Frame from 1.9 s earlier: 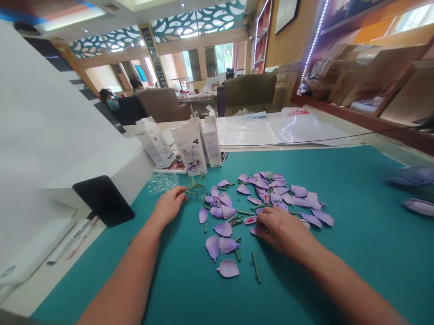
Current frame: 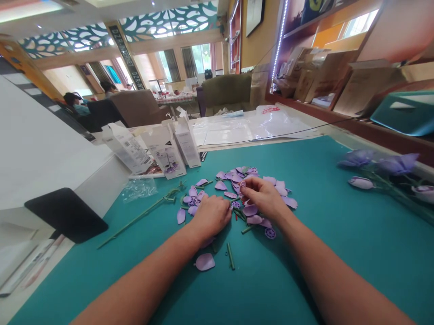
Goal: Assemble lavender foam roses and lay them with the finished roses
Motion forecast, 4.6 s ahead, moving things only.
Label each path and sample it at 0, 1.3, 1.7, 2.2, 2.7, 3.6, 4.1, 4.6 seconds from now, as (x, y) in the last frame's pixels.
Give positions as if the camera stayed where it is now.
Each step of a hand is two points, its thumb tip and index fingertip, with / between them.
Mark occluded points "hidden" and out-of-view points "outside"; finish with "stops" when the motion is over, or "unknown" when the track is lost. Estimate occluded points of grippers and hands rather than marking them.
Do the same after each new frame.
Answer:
lavender bud half with red insert: (243, 187) (235, 194) (227, 199) (224, 199) (225, 200) (224, 202) (222, 204) (224, 200)
lavender bud half with red insert: (229, 209) (218, 198) (219, 196) (221, 201) (223, 202) (222, 205) (222, 206) (224, 204)
left hand: (230, 209)/(226, 214) (226, 202)/(226, 193) (222, 199)/(224, 193) (222, 206)/(227, 195) (224, 208)/(230, 196) (226, 212)/(230, 200) (225, 209)/(227, 211) (227, 206)/(225, 217)
right hand: (239, 189)/(240, 188) (233, 198)/(230, 192) (225, 202)/(229, 202) (223, 205)/(223, 203) (225, 206)/(226, 205) (222, 200)/(227, 202) (221, 200)/(228, 203) (222, 205)/(224, 204)

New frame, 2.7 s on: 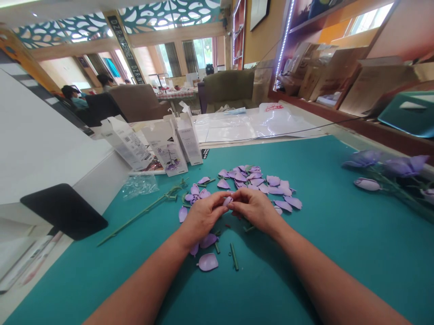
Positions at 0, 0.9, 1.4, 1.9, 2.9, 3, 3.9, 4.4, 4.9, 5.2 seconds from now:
green flower stem with leaves: (148, 209) (148, 209) (148, 209) (148, 209) (148, 209) (148, 209) (152, 205) (154, 196) (181, 188) (174, 191)
lavender bud half with red insert: (231, 200) (230, 201) (228, 203) (231, 200) (230, 210) (230, 209) (234, 197) (233, 196) (229, 195) (214, 190)
lavender bud half with red insert: (227, 201) (226, 204) (225, 205) (229, 203) hidden hidden (234, 199) (233, 198) (229, 198) (214, 192)
left hand: (229, 207)/(235, 195) (230, 211)/(233, 199) (229, 208)/(231, 210) (231, 205)/(229, 217) (230, 213)/(224, 218) (230, 215)/(224, 219) (171, 197)/(167, 202) (178, 185)/(173, 190) (200, 198)/(200, 193) (197, 197)/(194, 197)
right hand: (229, 205)/(230, 205) (226, 200)/(231, 201) (225, 199)/(232, 202) (227, 204)/(229, 203) (228, 214)/(232, 216) (228, 214)/(233, 216) (230, 202)/(228, 198) (226, 199)/(227, 196) (222, 201)/(220, 195) (209, 195)/(206, 192)

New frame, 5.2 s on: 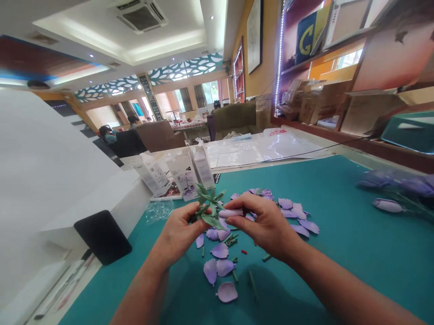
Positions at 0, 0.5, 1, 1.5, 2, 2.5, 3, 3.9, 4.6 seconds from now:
green flower stem with leaves: (200, 214) (200, 217) (202, 219) (194, 211) (193, 211) (198, 215) (198, 217) (188, 225) (196, 229)
lavender bud half with red insert: (231, 213) (227, 215) (228, 218) (219, 209) (215, 207) (218, 211) (220, 213) (217, 226) (224, 236)
lavender bud half with red insert: (231, 215) (227, 217) (229, 219) (219, 212) (215, 209) (218, 213) (220, 215) (217, 229) (224, 238)
lavender petal: hidden hidden hidden hidden hidden hidden (276, 207) (243, 200) (222, 225)
left hand: (217, 219)/(214, 219) (209, 221)/(208, 229) (213, 220)/(209, 231) (207, 217)/(207, 216) (202, 217)/(202, 214) (208, 217)/(207, 217) (206, 220)/(204, 227) (203, 230)/(198, 233) (207, 237)/(205, 242)
right hand: (227, 217)/(224, 214) (223, 221)/(222, 221) (224, 221)/(223, 224) (232, 206)/(227, 201) (260, 189)/(258, 193) (275, 194)/(271, 195) (280, 212)/(277, 213) (238, 201)/(235, 201) (229, 218)/(226, 225)

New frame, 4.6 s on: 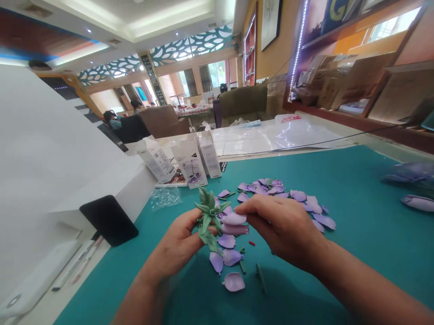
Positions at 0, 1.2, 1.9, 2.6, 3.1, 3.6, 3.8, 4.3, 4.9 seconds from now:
green flower stem with leaves: (205, 221) (208, 229) (190, 210) (191, 206) (177, 212) (197, 214) (204, 214) (216, 209) (215, 208)
lavender bud half with red insert: (235, 229) (241, 240) (219, 211) (219, 210) (200, 196) (215, 195) (220, 191) (232, 190) (238, 198)
lavender bud half with red insert: (235, 232) (241, 242) (219, 214) (219, 212) (200, 199) (216, 198) (220, 194) (233, 193) (238, 201)
lavender petal: (234, 218) (233, 229) (215, 203) (215, 201) (194, 185) (213, 181) (219, 178) (231, 177) (236, 183)
lavender petal: hidden hidden hidden (274, 189) (253, 197) (239, 206) (244, 203) (248, 200) (246, 205)
left hand: (216, 230)/(214, 235) (221, 234)/(220, 239) (206, 220)/(203, 215) (207, 218)/(202, 214) (188, 202)/(188, 206) (209, 199)/(204, 212) (215, 197)/(207, 213) (226, 196)/(219, 208) (232, 198)/(222, 205)
right hand: (243, 211)/(239, 219) (247, 221)/(239, 234) (291, 173)/(284, 174) (274, 185)/(273, 188) (247, 204)/(247, 200) (240, 214)/(247, 212) (243, 202)/(243, 202) (244, 195)/(256, 201) (244, 200)/(256, 201)

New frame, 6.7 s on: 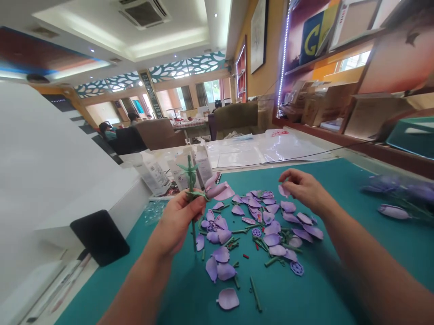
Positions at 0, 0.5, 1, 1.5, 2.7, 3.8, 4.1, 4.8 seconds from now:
green flower stem with leaves: (193, 205) (193, 204) (193, 204) (195, 204) (191, 206) (201, 207) (196, 210) (183, 225)
lavender bud half with red insert: (216, 190) (214, 186) (215, 186) (220, 190) (229, 203) (230, 201) (225, 206) (219, 222)
lavender bud half with red insert: (217, 192) (214, 187) (216, 188) (220, 191) (229, 205) (230, 204) (225, 208) (219, 225)
lavender petal: (212, 181) (208, 180) (210, 180) (214, 181) (219, 196) (223, 194) (218, 199) (210, 216)
lavender petal: (225, 193) (222, 189) (222, 190) (225, 193) (235, 198) (235, 196) (229, 202) (223, 215)
lavender petal: (283, 190) (265, 204) (248, 202) (233, 204) (226, 216) (227, 213) (225, 218) (217, 233)
left hand: (210, 196)/(203, 200) (209, 193)/(203, 200) (209, 193)/(205, 199) (211, 196)/(207, 203) (212, 209)/(207, 210) (214, 210)/(210, 211) (210, 210)/(206, 215) (201, 228)/(195, 229)
right hand: (285, 187)/(279, 184) (259, 195)/(260, 198) (245, 192)/(246, 195) (236, 207)/(237, 212) (238, 216)/(229, 222) (239, 212)/(232, 222) (230, 217)/(232, 221) (220, 243)/(219, 195)

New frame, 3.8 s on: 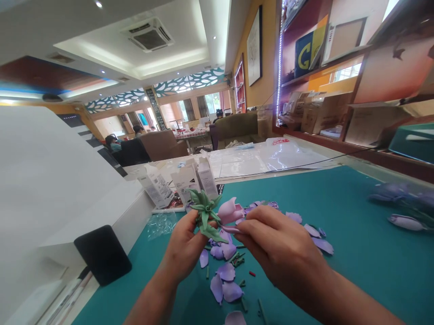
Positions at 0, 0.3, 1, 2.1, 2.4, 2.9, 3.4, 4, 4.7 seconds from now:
green flower stem with leaves: (205, 222) (200, 225) (187, 241) (188, 241) (188, 241) (198, 237) (200, 246) (210, 252) (211, 253)
lavender bud half with red insert: (234, 216) (228, 220) (223, 237) (227, 241) (227, 241) (224, 235) (228, 239) (235, 238) (230, 227)
lavender bud half with red insert: (234, 218) (228, 223) (223, 240) (227, 244) (227, 244) (224, 237) (228, 241) (235, 240) (230, 229)
lavender petal: (227, 209) (221, 214) (214, 231) (216, 235) (216, 236) (223, 232) (228, 237) (234, 236) (228, 226)
lavender petal: (239, 210) (232, 216) (227, 230) hidden hidden hidden hidden hidden hidden
lavender petal: (231, 229) (229, 234) (222, 250) (223, 252) (223, 252) (226, 242) hidden hidden hidden
left hand: (218, 225)/(214, 227) (214, 226)/(210, 230) (205, 245)/(199, 245) (205, 245)/(206, 246) (205, 245)/(206, 247) (208, 238)/(208, 243) (210, 246)/(218, 237) (222, 254)/(228, 239) (220, 255)/(219, 252)
right hand: (243, 228)/(237, 238) (234, 233)/(236, 238) (225, 262)/(222, 210) (223, 259)/(216, 243) (223, 256)/(218, 245) (241, 226)/(238, 217) (250, 234)/(248, 230) (252, 236)/(255, 240) (253, 237)/(255, 237)

